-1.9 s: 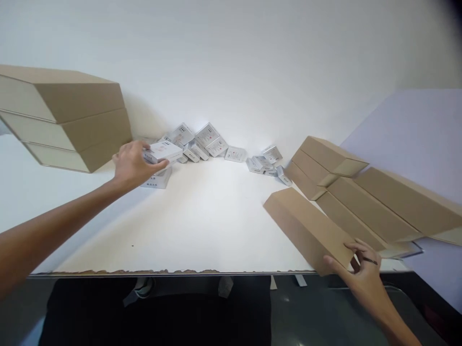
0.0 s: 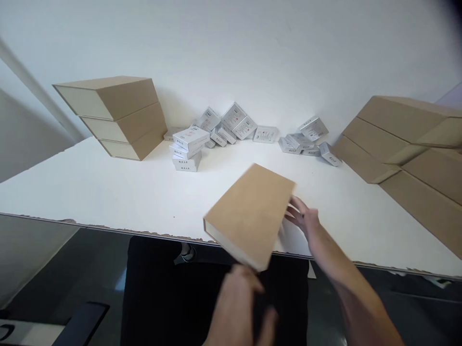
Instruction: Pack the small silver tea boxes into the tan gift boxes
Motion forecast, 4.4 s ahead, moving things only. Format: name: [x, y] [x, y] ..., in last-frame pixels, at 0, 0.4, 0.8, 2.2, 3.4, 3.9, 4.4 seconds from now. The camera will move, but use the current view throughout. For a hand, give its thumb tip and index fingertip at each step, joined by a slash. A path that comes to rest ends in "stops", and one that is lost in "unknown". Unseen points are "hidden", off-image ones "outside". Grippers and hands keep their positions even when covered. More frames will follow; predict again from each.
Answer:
tan gift box: [250, 213] [255, 195] [256, 191] [272, 202] [268, 195] stops
pair of silver tea boxes: [190, 140] [190, 140] [190, 140] [190, 140] [190, 140] [204, 139] [216, 137]
left hand: [255, 288]/[249, 283] [220, 184]/[215, 182] [229, 173]/[221, 175] [233, 213]/[221, 217] [196, 144]/[183, 131] unknown

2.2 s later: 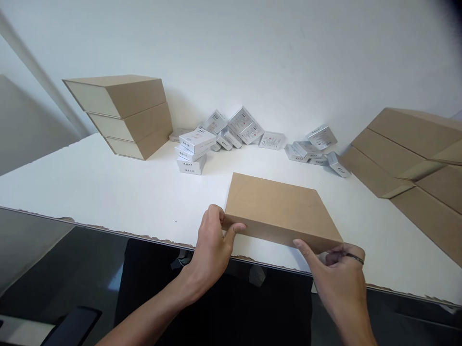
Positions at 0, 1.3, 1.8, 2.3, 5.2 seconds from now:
pair of silver tea boxes: [196, 143] [196, 143] [211, 142] [224, 140] [255, 214]
left hand: [237, 221]/[224, 225] [202, 146]/[190, 132] unknown
right hand: [298, 237]/[333, 251] [408, 241]/[341, 204] [371, 252]/[355, 255] [343, 235]/[340, 236] [314, 237]/[329, 209]

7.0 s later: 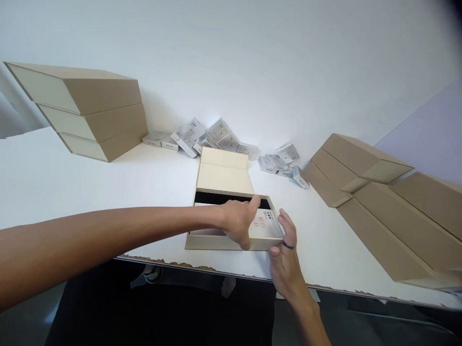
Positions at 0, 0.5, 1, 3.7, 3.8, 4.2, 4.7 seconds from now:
tan gift box: [231, 219] [230, 217] [229, 217] [65, 50] stops
silver tea box: hidden hidden hidden [191, 150] [191, 150] [192, 141] [184, 155]
silver tea box: hidden hidden hidden [202, 149] [202, 149] [195, 147] [190, 166]
left hand: [251, 259]/[255, 213] [230, 159]/[222, 154] [211, 148]/[207, 150] [189, 135]/[180, 132] [189, 135]/[180, 132] [198, 150]/[189, 135] [186, 173]/[178, 159]

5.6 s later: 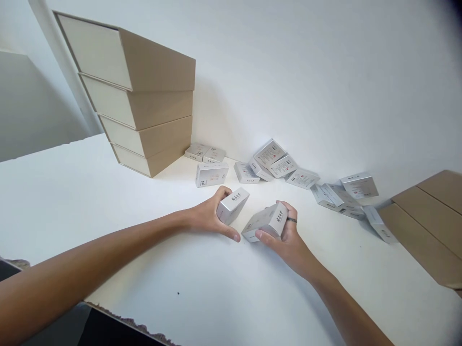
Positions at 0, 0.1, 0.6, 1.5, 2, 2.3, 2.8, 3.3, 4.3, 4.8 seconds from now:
silver tea box: [232, 205] [233, 210] [260, 218] [249, 251] [242, 263] [244, 272] [240, 267] [246, 277] [265, 318] [266, 313]
silver tea box: [266, 223] [266, 225] [285, 232] [301, 259] [260, 283] [261, 302] [254, 290] [257, 309] hidden hidden
silver tea box: [212, 174] [212, 174] [212, 174] [212, 174] [212, 174] [212, 174] [206, 175] [261, 228] [260, 283] [262, 282]
silver tea box: hidden hidden hidden hidden hidden hidden hidden [262, 176] [251, 168] [246, 173]
silver tea box: [283, 166] [283, 166] [283, 166] [283, 166] [283, 166] [283, 166] [283, 166] [283, 166] [283, 166] [281, 177]
left hand: [240, 242]/[233, 202] [246, 245]/[239, 200] [286, 252]/[276, 222] [302, 296]/[281, 245] [276, 318]/[225, 260] [259, 341]/[231, 268] [242, 327]/[226, 268] outside/[225, 269] outside/[245, 293] [250, 345]/[254, 286]
right hand: [256, 226]/[274, 202] [261, 228]/[282, 201] [298, 240]/[303, 214] [343, 314]/[305, 290] [260, 335]/[257, 280] outside/[264, 265] [197, 180]/[198, 160] [278, 239]/[270, 217] [240, 178]/[249, 169] [250, 181]/[253, 171]

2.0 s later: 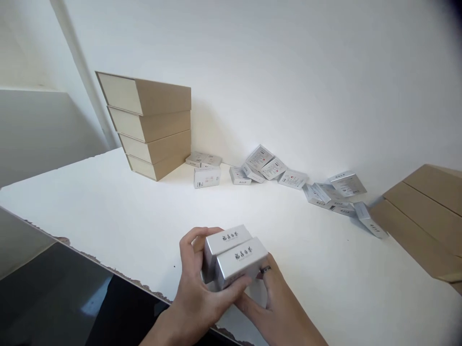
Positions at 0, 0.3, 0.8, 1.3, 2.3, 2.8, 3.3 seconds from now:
silver tea box: [226, 244] [230, 255] [228, 251] [231, 258] [246, 290] [248, 288] [247, 318]
silver tea box: [242, 261] [244, 280] [240, 272] [240, 284] hidden hidden hidden
silver tea box: [207, 178] [207, 178] [202, 178] [245, 219] [244, 264] [247, 265] [240, 291]
silver tea box: hidden hidden hidden [239, 172] [244, 171] [239, 176] [249, 195]
silver tea box: [274, 168] [274, 168] [274, 168] [274, 168] [274, 168] [270, 178] [265, 190]
left hand: [242, 273]/[207, 234] [231, 294]/[214, 243] [222, 289]/[213, 248] [223, 302]/[210, 245] [240, 321]/[222, 259] [229, 307]/[233, 260] [224, 311]/[219, 250]
right hand: [229, 285]/[236, 255] [250, 325]/[245, 246] [192, 180]/[193, 164] [248, 218]/[247, 205] [234, 180]/[242, 172] [242, 182]/[245, 174] [257, 201]/[266, 183]

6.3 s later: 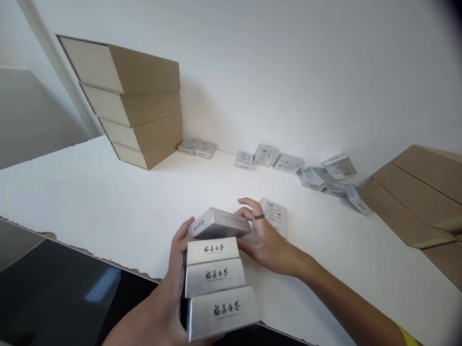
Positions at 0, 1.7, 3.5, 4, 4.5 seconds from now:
silver tea box: hidden [220, 267] [196, 169] stops
silver tea box: hidden [220, 303] [198, 154] stops
silver tea box: hidden [219, 242] [196, 176] stops
silver tea box: [219, 225] [217, 224] [196, 182] stops
silver tea box: [274, 217] [274, 217] [274, 217] [268, 216] [289, 208]
right hand: [232, 236]/[237, 201] outside/[242, 216] unknown

